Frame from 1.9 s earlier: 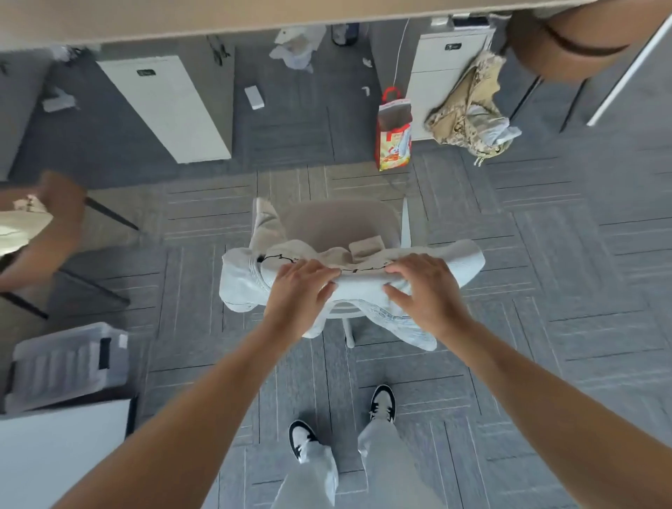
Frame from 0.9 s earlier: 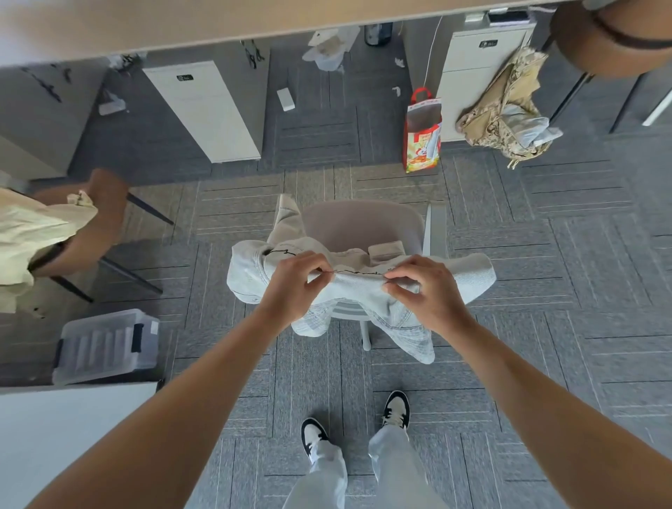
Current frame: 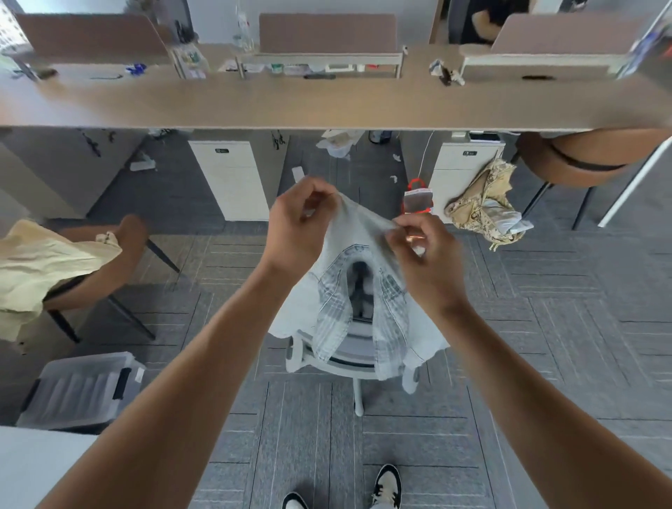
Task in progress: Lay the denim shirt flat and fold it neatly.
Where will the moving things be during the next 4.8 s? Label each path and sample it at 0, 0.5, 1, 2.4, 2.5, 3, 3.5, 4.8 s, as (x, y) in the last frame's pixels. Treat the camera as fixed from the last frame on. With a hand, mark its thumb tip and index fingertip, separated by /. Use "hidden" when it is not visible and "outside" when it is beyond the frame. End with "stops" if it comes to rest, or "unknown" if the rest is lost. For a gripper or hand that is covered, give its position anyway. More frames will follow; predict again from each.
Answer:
light denim shirt with plaid panels: (359, 289) (329, 273) (345, 250) (350, 234) (326, 231) (167, 183) (147, 133) (248, 0)
left hand: (328, 203)/(334, 205) (301, 183)/(307, 184) (311, 205)/(307, 203) (255, 148)/(273, 138) (224, 140)/(244, 128) (41, 65)/(51, 60) (85, 22)/(74, 8) outside
right hand: (393, 231)/(396, 227) (373, 247)/(391, 266) (364, 165)/(385, 184) (371, 154)/(390, 166) (348, 150)/(354, 151) (187, 134)/(182, 91) (187, 67)/(186, 36) outside

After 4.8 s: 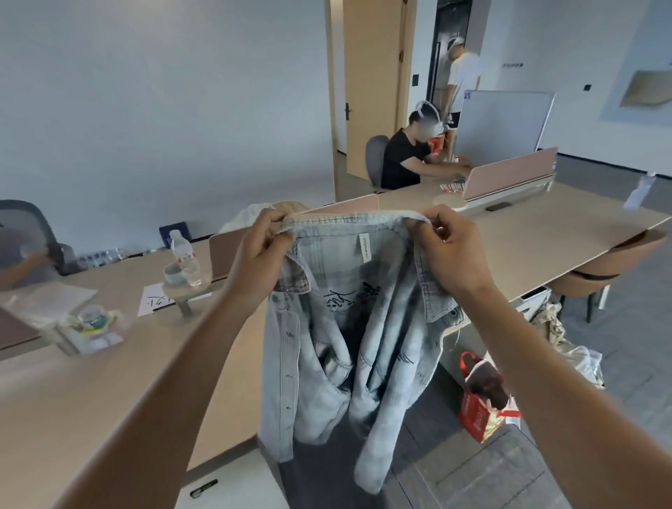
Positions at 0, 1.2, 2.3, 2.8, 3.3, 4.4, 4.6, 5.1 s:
light denim shirt with plaid panels: (352, 336) (357, 279) (391, 299) (381, 299) (369, 301) (352, 294) (354, 292) (357, 307)
left hand: (288, 230)/(296, 225) (332, 241)/(325, 237) (369, 283)/(356, 278) (349, 295)/(338, 283) (319, 299)/(308, 290) (325, 287)/(314, 288) (322, 294)/(313, 291) (318, 323)/(300, 318)
right hand: (414, 218)/(411, 222) (355, 243)/(358, 241) (394, 272)/(397, 263) (365, 277)/(367, 272) (362, 277)/(367, 272) (325, 279)/(321, 269) (330, 287)/(328, 283) (328, 307)/(327, 301)

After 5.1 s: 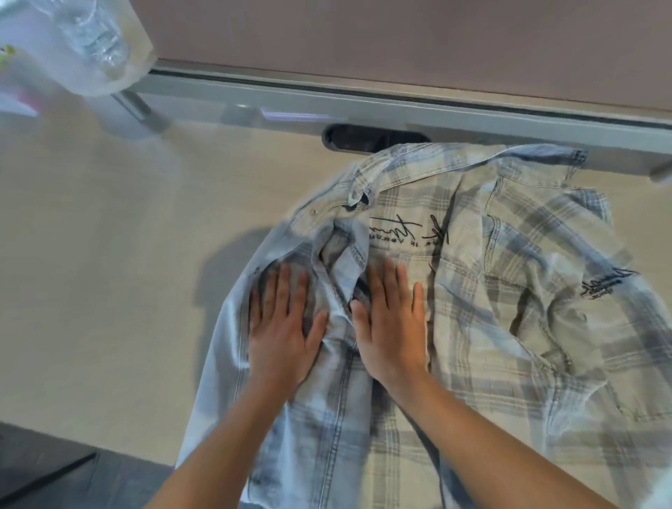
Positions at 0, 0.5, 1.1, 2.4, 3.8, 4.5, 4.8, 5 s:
light denim shirt with plaid panels: (425, 341) (393, 342) (413, 346) (408, 313) (382, 293) (377, 333) (370, 338) (355, 344)
left hand: (320, 311)/(295, 273) (315, 270)/(297, 230) (413, 307)/(406, 261) (396, 187)/(392, 159) (320, 208)/(310, 172) (275, 274)/(267, 245) (248, 306)/(242, 273) (234, 331)/(228, 297)
right hand: (360, 297)/(378, 266) (420, 283)/(456, 253) (503, 330)/(542, 311) (453, 192)/(467, 164) (351, 162)/(356, 136) (324, 294)/(345, 258) (314, 288)/(342, 255) (291, 310)/(305, 274)

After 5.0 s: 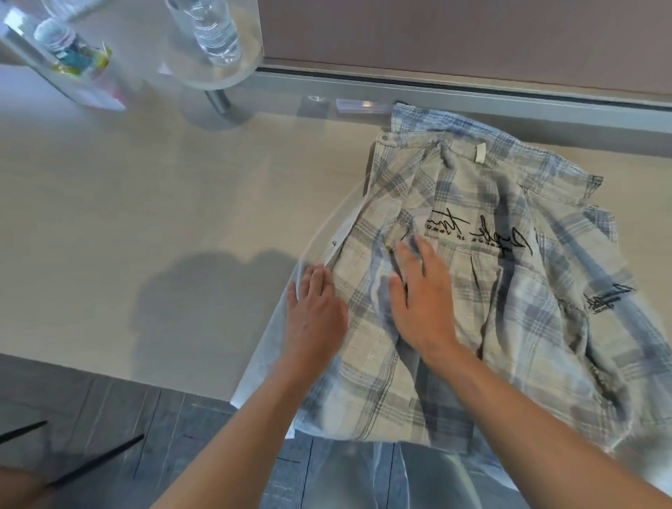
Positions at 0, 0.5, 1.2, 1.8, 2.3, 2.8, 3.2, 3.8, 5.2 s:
light denim shirt with plaid panels: (452, 299) (449, 303) (481, 330) (545, 357) (529, 348) (499, 313) (485, 290) (490, 294) (478, 279)
left hand: (337, 294)/(325, 266) (373, 320)/(368, 287) (383, 384)/(372, 348) (596, 426)/(573, 372) (543, 364)/(510, 327) (476, 215)/(464, 202) (447, 194)/(440, 186) (424, 193)/(418, 178) (453, 184)/(452, 154)
right hand: (395, 272)/(402, 242) (375, 241)/(360, 238) (432, 296)/(430, 265) (624, 303)/(609, 267) (614, 298)/(598, 271) (525, 192)/(517, 180) (481, 198)/(484, 192) (484, 184)/(485, 184) (503, 168)/(513, 148)

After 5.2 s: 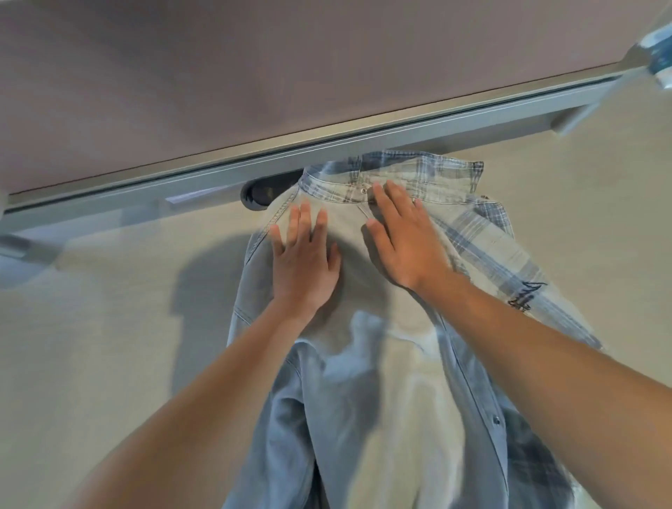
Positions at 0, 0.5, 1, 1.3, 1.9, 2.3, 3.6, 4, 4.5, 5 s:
light denim shirt with plaid panels: (399, 352) (421, 343) (424, 334) (422, 334) (411, 320) (409, 320) (432, 350) (425, 357) (413, 384) (394, 428)
left hand: (333, 245)/(320, 210) (411, 258)/(396, 217) (411, 259)/(385, 212) (403, 280)/(382, 229) (325, 256)/(302, 226) (343, 258)/(317, 224) (298, 331)/(273, 301) (284, 365)/(253, 337) outside outside
right hand: (374, 218)/(379, 186) (448, 239)/(466, 202) (439, 205)/(454, 173) (426, 226)/(431, 194) (344, 188)/(349, 218) (343, 201)/(342, 200) (333, 309)/(334, 273) (327, 313)/(333, 266) outside/(233, 452) outside/(216, 506)

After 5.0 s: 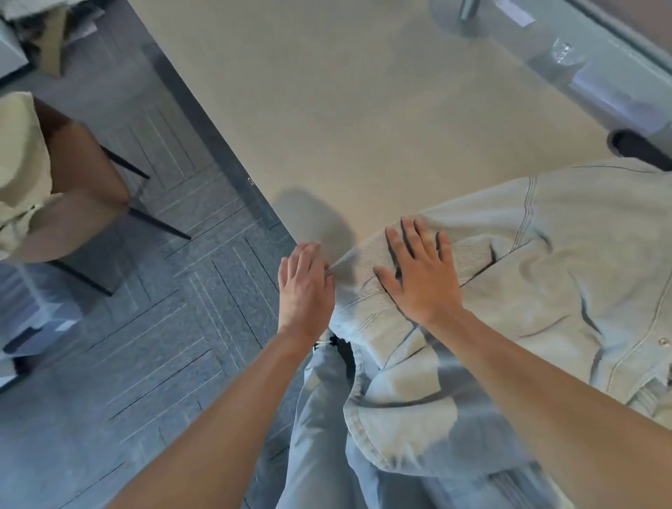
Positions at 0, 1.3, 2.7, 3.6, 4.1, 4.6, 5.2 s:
light denim shirt with plaid panels: (541, 325) (512, 228) (491, 217) (472, 151) (490, 199) (516, 220) (538, 269)
left hand: (324, 277)/(324, 274) (330, 121)/(326, 93) (289, 101)/(276, 92) outside (297, 104)/(297, 87) (341, 129)/(342, 103) (389, 131)/(393, 106)
right hand: (380, 263)/(395, 224) (357, 151)/(376, 128) (334, 157)/(348, 145) (302, 133)/(320, 115) (343, 135)/(360, 119) (377, 150)/(404, 124) (414, 175)/(454, 155)

